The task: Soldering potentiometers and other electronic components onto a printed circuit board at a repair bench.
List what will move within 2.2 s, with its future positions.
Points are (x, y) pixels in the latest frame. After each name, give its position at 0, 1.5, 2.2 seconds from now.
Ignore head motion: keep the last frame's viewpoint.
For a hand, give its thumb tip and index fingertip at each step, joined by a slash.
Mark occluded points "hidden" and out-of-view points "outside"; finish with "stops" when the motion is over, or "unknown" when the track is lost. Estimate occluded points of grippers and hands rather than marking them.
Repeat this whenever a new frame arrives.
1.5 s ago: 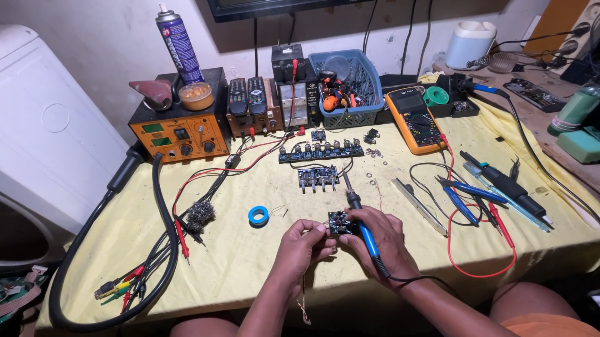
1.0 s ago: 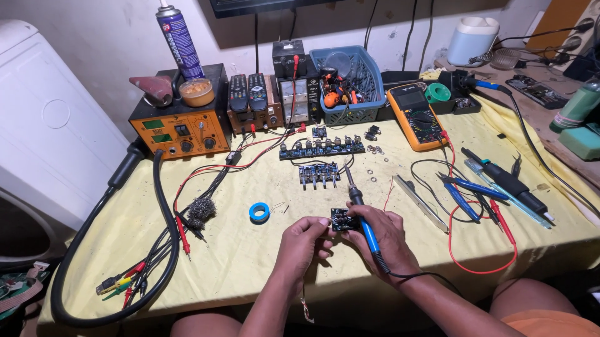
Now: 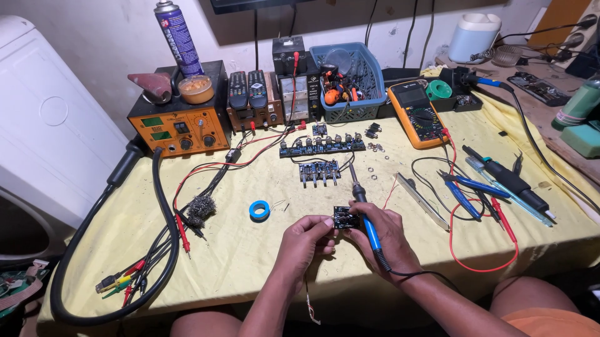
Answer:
blue-handled soldering iron: (369, 230) (372, 225) (478, 127)
small circuit board with wire leads: (346, 217) (327, 218) (327, 218)
left hand: (333, 220)/(334, 223) (253, 256)/(258, 266) (273, 226)/(273, 223)
right hand: (346, 233)/(350, 212) (354, 221)/(354, 207) (455, 116)/(450, 104)

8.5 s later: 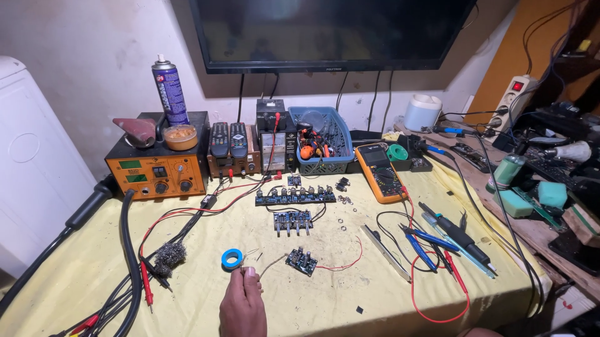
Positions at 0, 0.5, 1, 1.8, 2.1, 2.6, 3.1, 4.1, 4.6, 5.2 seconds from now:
long circuit board with a row of potentiometers: (295, 198) (295, 198) (295, 198) (295, 198) (295, 198) (295, 198) (288, 194) (290, 184) (319, 217) (320, 241)
left hand: (248, 271)/(256, 277) (249, 271)/(258, 279) (248, 272)/(258, 279) (247, 271)/(256, 278) (248, 272)/(256, 279) (254, 277)/(259, 279) (254, 281)/(258, 287) (261, 279)/(264, 284) (257, 276)/(252, 276) (293, 269)/(289, 260)

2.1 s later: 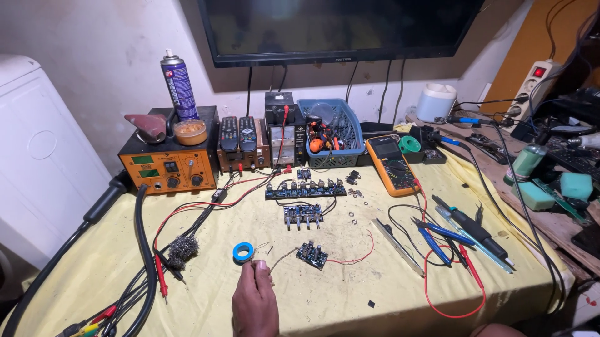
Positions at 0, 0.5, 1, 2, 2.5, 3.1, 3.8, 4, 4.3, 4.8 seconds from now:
long circuit board with a row of potentiometers: (306, 192) (306, 192) (298, 187) (300, 178) (330, 211) (331, 235) (307, 284) stops
left hand: (259, 265)/(268, 272) (265, 270)/(270, 272) (265, 274)/(269, 280) (272, 273)/(275, 277) (269, 269)/(263, 269) (304, 263)/(300, 254) (293, 284)/(272, 286) (294, 283)/(288, 281) (294, 278)/(290, 275) (293, 282)/(275, 288)
right hand: (533, 205)/(526, 207) (437, 201)/(434, 202) (334, 187)/(334, 179) (328, 165)/(325, 161) (356, 236)/(346, 230) (358, 257)/(350, 251) (337, 252)/(334, 255) (329, 239)/(326, 236) (320, 230)/(318, 213) (313, 223)/(315, 209)

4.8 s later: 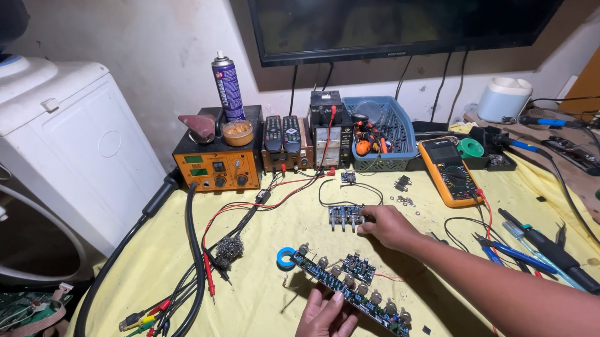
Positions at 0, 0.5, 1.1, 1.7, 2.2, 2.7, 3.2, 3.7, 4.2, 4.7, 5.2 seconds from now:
small circuit board with wire leads: (359, 269) (359, 269) (352, 266) (393, 249) (395, 254) (398, 254) stops
circuit board with four potentiometers: (346, 215) (354, 199) stops
left hand: (337, 291)/(316, 293) (336, 292)/(320, 289) (335, 300)/(329, 278) (339, 299)/(333, 286) (337, 297)/(333, 279) (346, 280)/(334, 272) (345, 286)/(347, 303) (358, 292)/(358, 263) (355, 299)/(344, 262) (352, 301)/(350, 265) (356, 302)/(363, 270)
right hand: (357, 229)/(360, 214) (362, 212)/(366, 193) (352, 281)/(354, 256) (391, 245)/(387, 249) (393, 249)/(388, 253) (395, 249)/(389, 252) (395, 248)/(389, 249) (396, 247)/(391, 251) stops

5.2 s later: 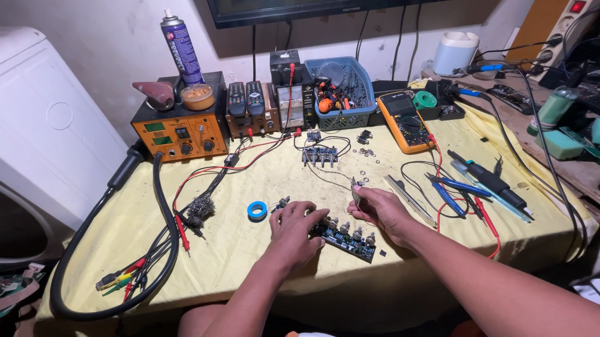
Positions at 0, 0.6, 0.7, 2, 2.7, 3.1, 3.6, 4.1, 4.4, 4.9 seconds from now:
small circuit board with wire leads: (356, 193) (356, 193) (355, 192) (353, 193) (350, 191) (345, 195) (348, 202) stops
short thin piece of wire: hidden hidden hidden hidden hidden hidden hidden hidden (471, 147) (413, 170)
left hand: (321, 242)/(326, 214) (321, 242)/(325, 217) (322, 239)/(328, 218) (334, 241)/(330, 221) stops
right hand: (353, 187)/(354, 194) (353, 187)/(354, 195) (352, 187)/(354, 195) (350, 189)/(348, 195) (347, 190)/(348, 197) (344, 206)/(352, 191) (455, 187)/(461, 186) (473, 182)/(475, 191) (497, 146)/(497, 153) (425, 178)/(422, 186)

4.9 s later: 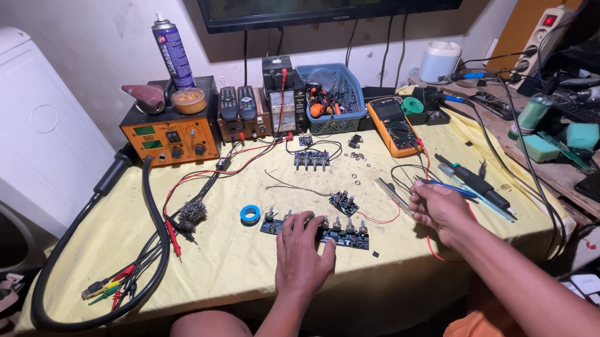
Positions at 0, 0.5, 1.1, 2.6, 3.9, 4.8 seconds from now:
short thin piece of wire: (405, 173) (383, 182) (337, 214) (338, 224) (342, 220) (344, 223)
left hand: (330, 241)/(323, 220) (330, 240)/(322, 219) (320, 204)/(322, 205) (309, 219)/(310, 218) (312, 224)/(305, 223) (317, 220)/(308, 220)
right hand: (417, 180)/(414, 189) (401, 198)/(396, 204) (361, 222)/(363, 234) (368, 227)/(369, 239) (373, 218)/(371, 231) (373, 222)/(371, 233)

